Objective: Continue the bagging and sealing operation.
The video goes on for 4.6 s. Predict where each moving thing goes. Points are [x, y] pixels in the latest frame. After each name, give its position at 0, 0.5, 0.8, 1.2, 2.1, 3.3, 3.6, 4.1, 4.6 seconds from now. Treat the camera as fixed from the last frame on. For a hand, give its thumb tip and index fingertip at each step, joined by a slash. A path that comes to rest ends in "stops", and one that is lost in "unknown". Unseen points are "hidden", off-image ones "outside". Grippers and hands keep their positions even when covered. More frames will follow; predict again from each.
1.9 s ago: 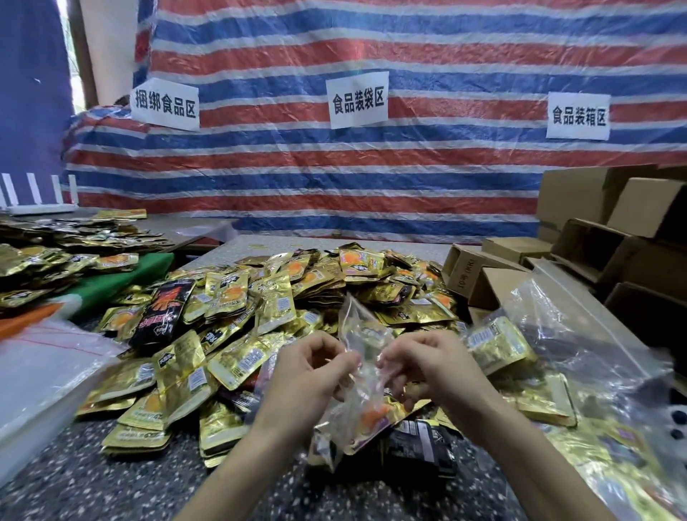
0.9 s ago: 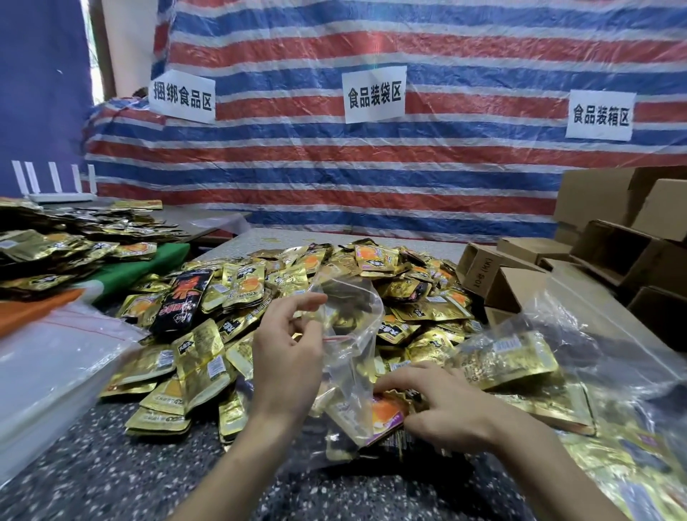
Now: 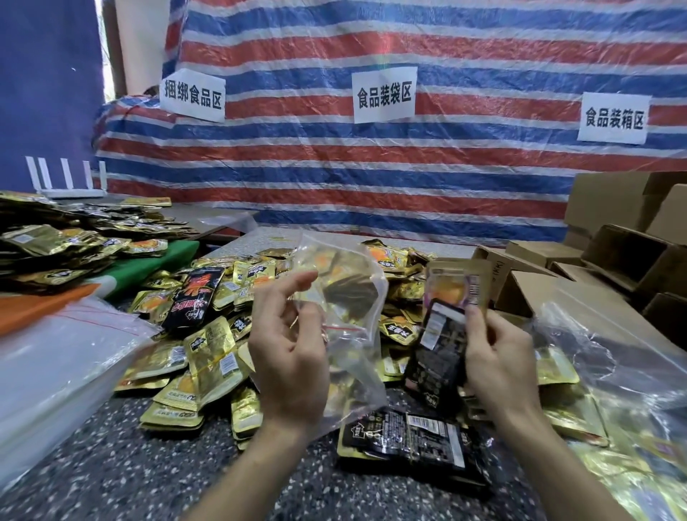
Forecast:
clear zip bag: [338, 338] [367, 374] [370, 406] [374, 417] [352, 398] [352, 386] [352, 388] [352, 387] [352, 401]
bundle of black and gold snack packets: [449, 333] [470, 296] [465, 265] [426, 280] [441, 271] [329, 431] [327, 428] [328, 429] [325, 434]
bundle of gold snack packets with black back: [413, 446] [413, 446] [413, 446] [413, 446] [413, 446] [413, 446] [424, 432] [512, 283] [412, 265]
left hand: [310, 300]/[318, 270] [374, 327]/[383, 313] [410, 337]/[393, 323] [408, 355]/[393, 330] [367, 320]/[371, 309] [333, 271]/[348, 253] [327, 272]/[342, 255] [333, 276]/[347, 259] [339, 280]/[350, 258]
right hand: [468, 308]/[450, 321] [460, 296]/[464, 290] [471, 250]/[462, 265] [431, 257]/[418, 262] [422, 277]/[428, 272] [412, 485]/[384, 400] [420, 465]/[406, 385] [503, 258]/[505, 268] [384, 277]/[392, 279]

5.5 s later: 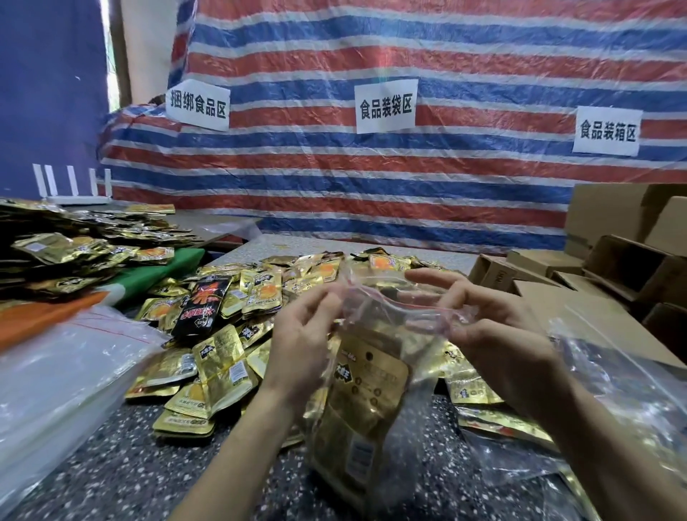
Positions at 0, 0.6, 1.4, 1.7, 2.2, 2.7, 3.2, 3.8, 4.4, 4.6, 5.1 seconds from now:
clear zip bag: [376, 392] [401, 377] [397, 377] [415, 367] [438, 354] [427, 342] [421, 347] [420, 351] [424, 362] [434, 367] [435, 369]
bundle of black and gold snack packets: [349, 419] [355, 387] [355, 381] [383, 379] [401, 374] [392, 364] [390, 369] [389, 370] [389, 379] [391, 382] [389, 388]
bundle of gold snack packets with black back: [362, 414] [386, 401] [389, 413] [420, 395] [450, 394] [441, 384] [443, 382] [445, 391] [441, 404] [441, 411] [435, 413]
left hand: [343, 285]/[363, 292] [362, 263]/[370, 265] [334, 265]/[343, 260] [345, 289]/[354, 285] [352, 267]/[343, 264] [366, 272]/[358, 271] [385, 279]/[375, 274] [374, 278]/[390, 294] [375, 282]/[384, 299] [369, 279]/[378, 296] [352, 274]/[365, 296]
right hand: [451, 342]/[437, 335] [477, 295]/[463, 287] [459, 309]/[454, 308] [462, 286]/[454, 286] [490, 289]/[491, 292] [458, 289]/[432, 255] [373, 292]/[377, 299] [379, 285]/[384, 296] [417, 303]/[423, 307] [443, 299]/[447, 303] [514, 303]/[500, 306]

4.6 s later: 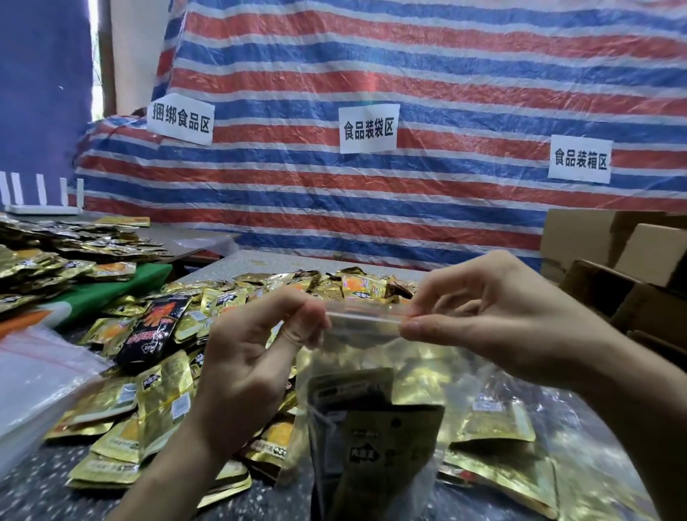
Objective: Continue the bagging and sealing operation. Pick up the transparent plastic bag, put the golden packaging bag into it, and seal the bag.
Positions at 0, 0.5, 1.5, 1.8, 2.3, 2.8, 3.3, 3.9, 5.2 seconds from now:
clear zip bag: [378, 414] [384, 419] [413, 432] [500, 449] outside stops
bundle of black and gold snack packets: [333, 430] [333, 435] [390, 445] [468, 454] hidden hidden hidden hidden hidden
bundle of gold snack packets with black back: [386, 467] [386, 473] [420, 466] [493, 475] outside stops
clear zip bag: hidden hidden hidden hidden hidden hidden outside [39, 367] [334, 433]
left hand: [316, 307]/[327, 326] [300, 300]/[313, 325] [333, 312]/[343, 302] [356, 333]/[361, 322] [343, 326]/[349, 316] [302, 323]/[321, 310] [26, 398]/outside [81, 290]/[76, 326] [333, 379]/[332, 419]
right hand: [395, 332]/[401, 336] [472, 337]/[460, 338] [418, 414]/[428, 406] [506, 408]/[561, 390] [397, 312]/[408, 300] [354, 358]/[352, 344] [352, 382]/[347, 365] [365, 375]/[352, 371] [373, 397]/[379, 413]

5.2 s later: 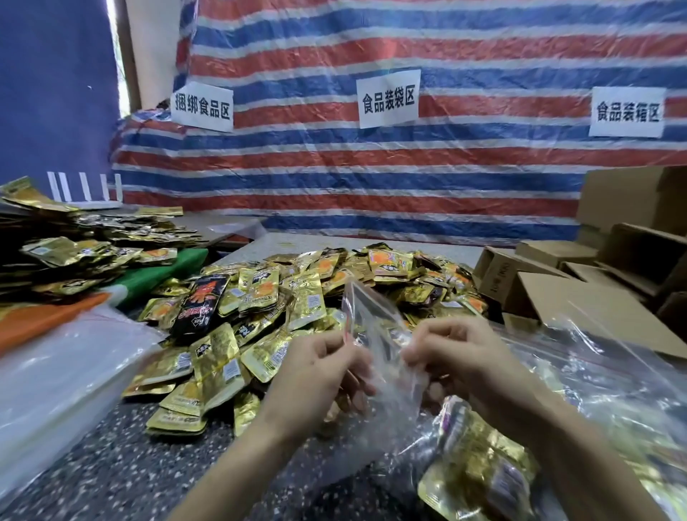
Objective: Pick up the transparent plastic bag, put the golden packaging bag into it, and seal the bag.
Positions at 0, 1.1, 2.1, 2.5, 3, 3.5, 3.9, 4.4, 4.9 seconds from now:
clear zip bag: [370, 387] [352, 346] [388, 388] [370, 401] [386, 405] [365, 404] [358, 365] [376, 366] [377, 367]
bundle of gold snack packets: [270, 352] [270, 352] [280, 302] [278, 244] [334, 281] [361, 309] [350, 399] [369, 410] [366, 413]
gold snack packet with orange picture: hidden hidden hidden hidden hidden hidden [267, 378] [258, 401] [249, 390]
left hand: [366, 341]/[367, 375] [324, 275]/[316, 281] [273, 305]/[279, 306] [293, 282]/[283, 267] [351, 318]/[343, 299] [348, 319]/[336, 304] [260, 272]/[271, 252] [283, 393]/[272, 351] [267, 356]/[280, 335]
right hand: [405, 355]/[411, 369] [429, 326]/[422, 326] [432, 350]/[425, 351] [402, 371]/[388, 371] [404, 347]/[396, 344] [395, 347]/[391, 337] [404, 322]/[418, 313] [413, 318]/[425, 306] [417, 319]/[424, 306]

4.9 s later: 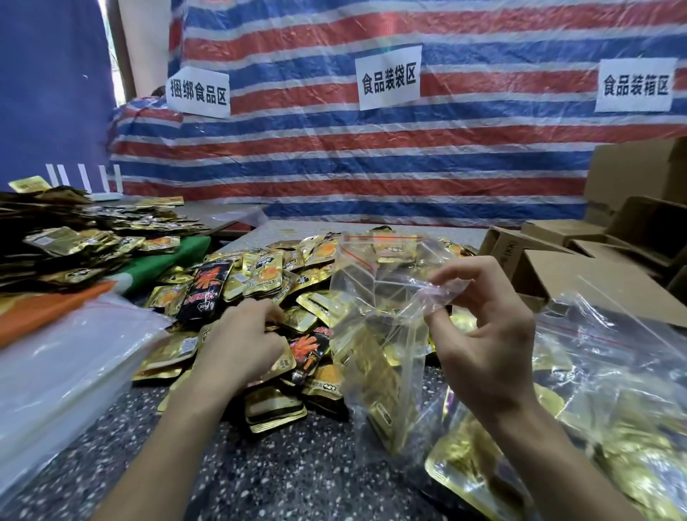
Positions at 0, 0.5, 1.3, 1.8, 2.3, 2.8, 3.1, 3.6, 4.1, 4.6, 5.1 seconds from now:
clear zip bag: [384, 344] [383, 343] [382, 344] [379, 365] [399, 354] [378, 354] [374, 368] [364, 369] [361, 367] [363, 377] [362, 376]
bundle of gold snack packets: [376, 387] [374, 388] [381, 387] [379, 386] [418, 397] [382, 396] [370, 434] [377, 432] [388, 427] [391, 434] [386, 437]
bundle of gold and orange snack packets: [306, 352] [303, 348] [267, 241] [363, 193] [403, 359] [369, 337] [349, 370] [294, 385] [288, 456] [300, 465] [272, 496]
gold snack packet with orange picture: [258, 371] [214, 415] stops
left hand: [274, 338]/[286, 318] [310, 336]/[298, 339] [278, 258]/[262, 245] [375, 234]/[360, 213] [423, 298]/[372, 318] [359, 260]/[361, 266] [327, 261]/[335, 257] [301, 256]/[288, 254] [269, 250]/[281, 225] [283, 262]/[280, 264] [263, 245]/[267, 244]
right hand: [424, 295]/[432, 282] [424, 299]/[429, 288] [423, 305]/[423, 292] [417, 306]/[408, 297] [433, 292]/[430, 287] [413, 299]/[431, 293] [445, 314]/[458, 295] [478, 291]/[473, 290] [485, 262]/[471, 255] [468, 268]/[455, 250] [482, 260]/[473, 225]

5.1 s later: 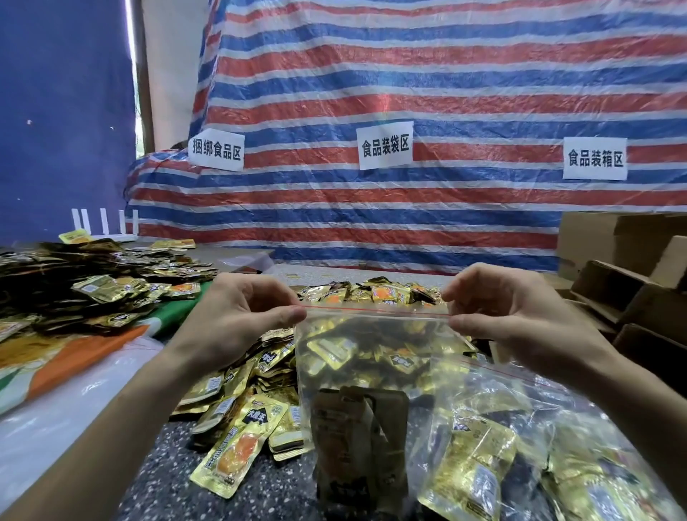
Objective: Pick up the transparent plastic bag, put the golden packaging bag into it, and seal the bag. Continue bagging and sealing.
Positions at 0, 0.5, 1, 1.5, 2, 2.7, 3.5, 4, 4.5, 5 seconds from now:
clear zip bag: [370, 408] [358, 418] [347, 422] [348, 425] [352, 416] [376, 412] [439, 426] [551, 467] [557, 473] [552, 500]
bundle of gold snack packets: [386, 449] [372, 452] [362, 450] [363, 454] [370, 457] [390, 459] [452, 481] [589, 506] outside outside
bundle of gold and orange snack packets: [343, 449] [332, 458] [324, 459] [325, 462] [325, 459] [340, 450] [415, 445] [538, 486] [542, 498] outside
left hand: [305, 316]/[305, 314] [327, 326]/[327, 322] [317, 329]/[321, 322] [317, 326]/[313, 329] [302, 319]/[301, 321] [309, 312]/[309, 308] [438, 304]/[435, 311] [477, 353]/[476, 361] [467, 348]/[468, 347] [330, 355]/[333, 354]
right hand: [449, 329]/[442, 306] [336, 338]/[334, 303] [317, 324]/[316, 327] [316, 326]/[331, 334] [388, 333]/[395, 341] [450, 342]/[459, 349] [451, 409]/[449, 404] [557, 417]/[557, 397] [521, 387]/[498, 348] [424, 361]/[414, 339]

